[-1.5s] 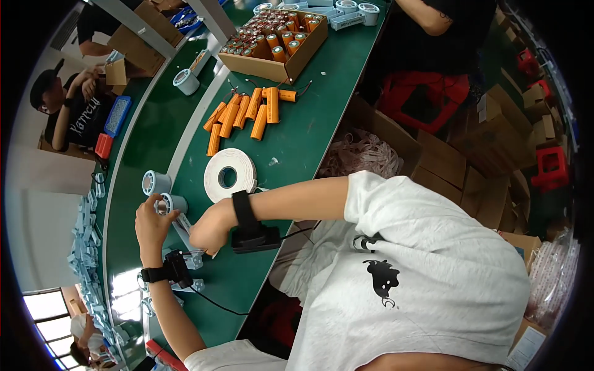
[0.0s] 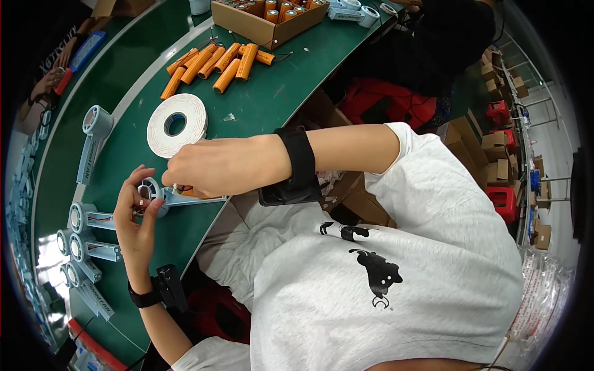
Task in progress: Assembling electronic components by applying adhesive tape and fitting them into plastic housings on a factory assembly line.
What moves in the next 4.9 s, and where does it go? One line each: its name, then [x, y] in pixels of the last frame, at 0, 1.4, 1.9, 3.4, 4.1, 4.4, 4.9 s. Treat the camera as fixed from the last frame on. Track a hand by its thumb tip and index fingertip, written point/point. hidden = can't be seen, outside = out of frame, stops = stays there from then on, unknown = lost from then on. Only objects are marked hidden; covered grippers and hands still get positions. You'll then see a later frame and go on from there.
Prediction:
white adhesive tape roll: [176, 125] [176, 125] [93, 148] [130, 213] [148, 274] [154, 274] [154, 274]
light blue fan housing: [169, 197] outside stops
light blue fan housing: [94, 137] [94, 137] [94, 137] [94, 137] [94, 140] [112, 159] [167, 185]
orange battery with wire: [185, 190] outside outside outside outside outside hidden
orange battery with wire: [247, 61] [271, 82] [249, 167] [182, 144] [74, 189] [162, 175] [222, 162]
left hand: [160, 203]/[148, 206] [150, 125]/[146, 97] [133, 172]/[105, 152] [169, 196]/[144, 214] [147, 270]/[148, 272] [115, 231]/[112, 215] [163, 197]/[159, 187]
right hand: [193, 193]/[185, 187] [262, 80]/[264, 60] [212, 203]/[212, 196] [158, 150]/[151, 155] [85, 197]/[89, 187] [172, 182]/[175, 170] [222, 194]/[207, 181]

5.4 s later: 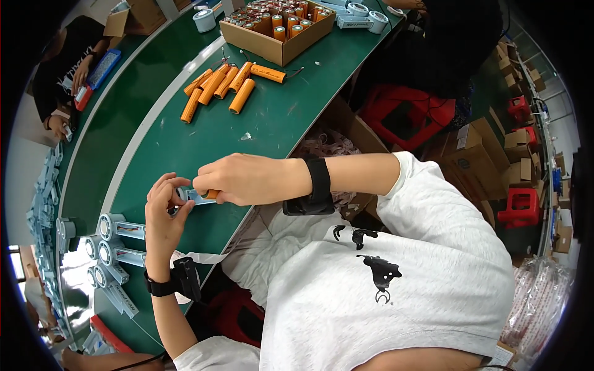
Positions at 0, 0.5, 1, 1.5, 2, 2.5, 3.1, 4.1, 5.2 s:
white adhesive tape roll: [182, 276] [182, 276] [182, 276] [172, 273] [140, 260] [141, 225] [163, 221] [188, 166] [188, 166]
light blue fan housing: [190, 197] [183, 201] [113, 120] [146, 82] stops
light blue fan housing: [119, 227] [119, 227] [119, 227] [119, 227] [119, 227] [119, 227] [119, 227] [126, 240] [168, 243]
orange battery with wire: [213, 194] [216, 196] [127, 105] [153, 69] [153, 69] [153, 69] [153, 69] [153, 69] hidden
orange battery with wire: [242, 96] [242, 96] [233, 105] [266, 164] [219, 250] [225, 168] [173, 192] hidden [191, 237]
left hand: [190, 205]/[175, 207] [187, 216]/[172, 175] [110, 137]/[112, 123] [176, 283]/[154, 268] [176, 260]/[142, 255] [164, 231]/[144, 213] [196, 217]/[170, 214] [117, 243]/[118, 232] [159, 244]/[151, 248]
right hand: [214, 197]/[207, 190] [212, 193]/[201, 197] [236, 107]/[238, 103] [249, 187]/[244, 172] [224, 284]/[214, 268] [215, 152]/[193, 162] [172, 194]/[171, 183] [178, 262]/[177, 255] [181, 237]/[173, 236]

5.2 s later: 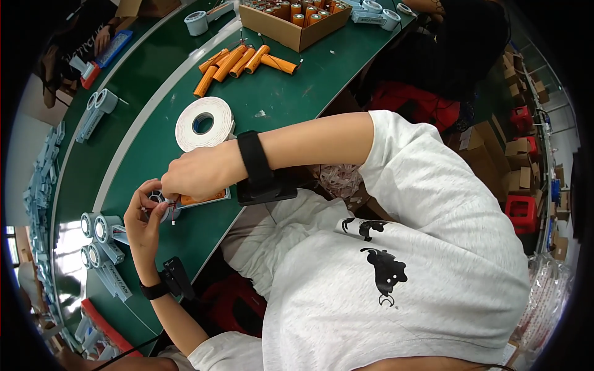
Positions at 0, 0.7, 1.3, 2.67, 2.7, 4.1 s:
light blue fan housing: [175, 203] [168, 209] [187, 195] [183, 199] [183, 200] [181, 190]
orange battery with wire: [200, 198] [210, 189] [222, 178] [201, 193] [201, 191] hidden
left hand: [164, 206]/[154, 209] [176, 218]/[166, 195] [191, 213]/[189, 199] [179, 213]/[177, 207] [179, 212]/[177, 206] [186, 200]/[183, 188]
right hand: [190, 196]/[181, 195] [195, 212]/[195, 198] [232, 199]/[220, 184] [201, 179]/[196, 172] [201, 180]/[196, 171] [186, 200]/[186, 194]

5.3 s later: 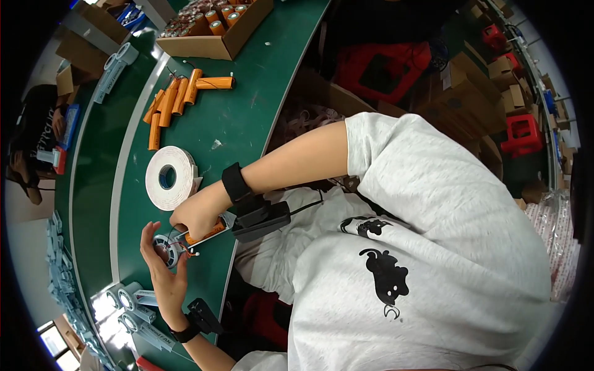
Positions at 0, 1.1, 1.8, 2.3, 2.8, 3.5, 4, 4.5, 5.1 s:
white adhesive tape roll: [171, 178] [189, 135] [173, 183] [111, 255] [128, 274] [126, 272] [156, 208] stops
light blue fan housing: [180, 246] hidden [82, 134] stops
light blue fan housing: [136, 297] [136, 297] [136, 297] [136, 297] [136, 297] [136, 297] [136, 297] [155, 295] [182, 275]
orange battery with wire: [205, 232] hidden [84, 102] stops
orange battery with wire: [214, 83] [210, 66] [234, 131] [215, 183] [123, 212] [109, 210] [85, 152] hidden hidden
left hand: [184, 255]/[153, 226] [255, 94]/[229, 66] [197, 207]/[173, 188] [141, 241]/[113, 234] [139, 276]/[121, 262] [140, 256]/[145, 263] [164, 221]/[160, 217] [163, 306]/[156, 295] [191, 279]/[181, 265]
right hand: [199, 239]/[189, 233] [219, 72]/[222, 75] [210, 163]/[230, 166] [206, 221]/[215, 210] [146, 230]/[136, 213] [105, 210]/[107, 209] [87, 145]/[68, 164] [214, 282]/[213, 275] [257, 256]/[258, 247]

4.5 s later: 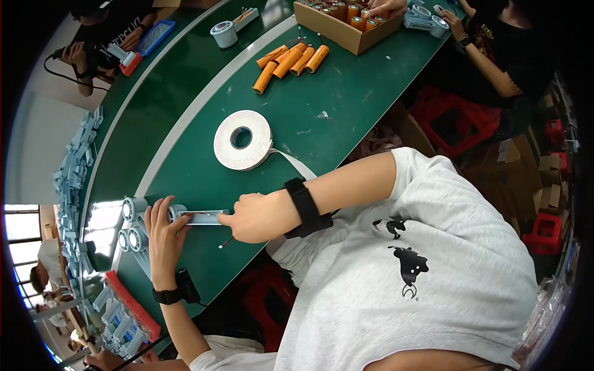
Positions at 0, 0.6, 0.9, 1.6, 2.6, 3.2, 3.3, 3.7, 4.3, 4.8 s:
white adhesive tape roll: [243, 140] [243, 140] [243, 140] [243, 140] [243, 140] [243, 140] [243, 140] [237, 136] [157, 193] [216, 180]
light blue fan housing: [191, 218] [248, 209] [253, 204] [247, 202] [217, 178] [258, 47] stops
orange battery with wire: hidden hidden hidden [267, 213] [254, 169] [268, 37] stops
orange battery with wire: [316, 58] [316, 58] [316, 58] [316, 58] [316, 58] [321, 61] [321, 62] [318, 136] [314, 150] [285, 140]
left hand: [186, 232]/[186, 219] [234, 218]/[237, 201] [233, 217]/[236, 204] [234, 212]/[227, 217] [171, 205]/[164, 170] [204, 159]/[195, 133] [230, 174]/[224, 148] [258, 165]/[241, 150] [166, 194]/[148, 172] [226, 187]/[215, 171]
right hand: [254, 230]/[256, 224] [312, 223]/[316, 216] [311, 225]/[314, 218] [269, 221]/[259, 213] [265, 131]/[247, 124] [302, 64]/[308, 50] [309, 60]/[311, 51] [291, 164]/[288, 143] [289, 166]/[282, 153] [255, 155]/[241, 142]

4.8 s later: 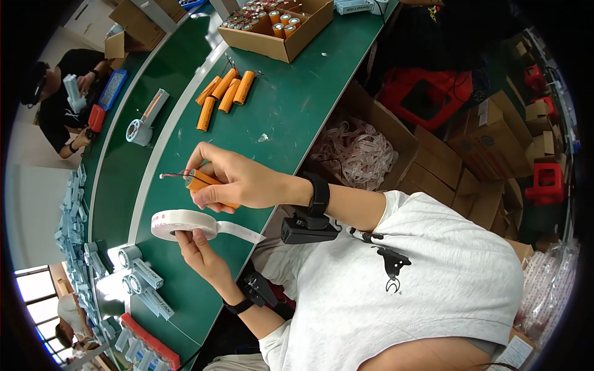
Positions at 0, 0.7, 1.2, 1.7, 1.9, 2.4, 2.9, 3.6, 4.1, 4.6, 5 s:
white adhesive tape roll: [184, 224] [184, 240] [214, 173] stops
light blue fan housing: hidden [151, 206] [151, 206] [183, 224] [192, 226] [207, 233] [216, 227] [212, 232] [217, 229] [215, 240] [212, 231]
orange battery with wire: [212, 188] [192, 185] [226, 34] [227, 250] [236, 248] [256, 244] [229, 221] [239, 224] [238, 227] [237, 231] [232, 224]
left hand: [192, 229]/[182, 215] [192, 231]/[195, 234] [229, 180]/[222, 182] [179, 221]/[157, 213] [181, 232]/[161, 226] [203, 243]/[202, 234] [214, 239]/[208, 240] [210, 240]/[205, 239] [215, 237]/[209, 230] [213, 243]/[203, 225] [212, 237]/[193, 214]
right hand: [196, 205]/[185, 194] [174, 181]/[177, 180] [246, 8]/[230, 11] [235, 256]/[229, 256] [252, 257]/[253, 253] [268, 244]/[262, 237] [235, 227]/[218, 217] [235, 232]/[230, 228] [240, 225]/[234, 218] [238, 224]/[230, 228] [228, 222]/[224, 225]

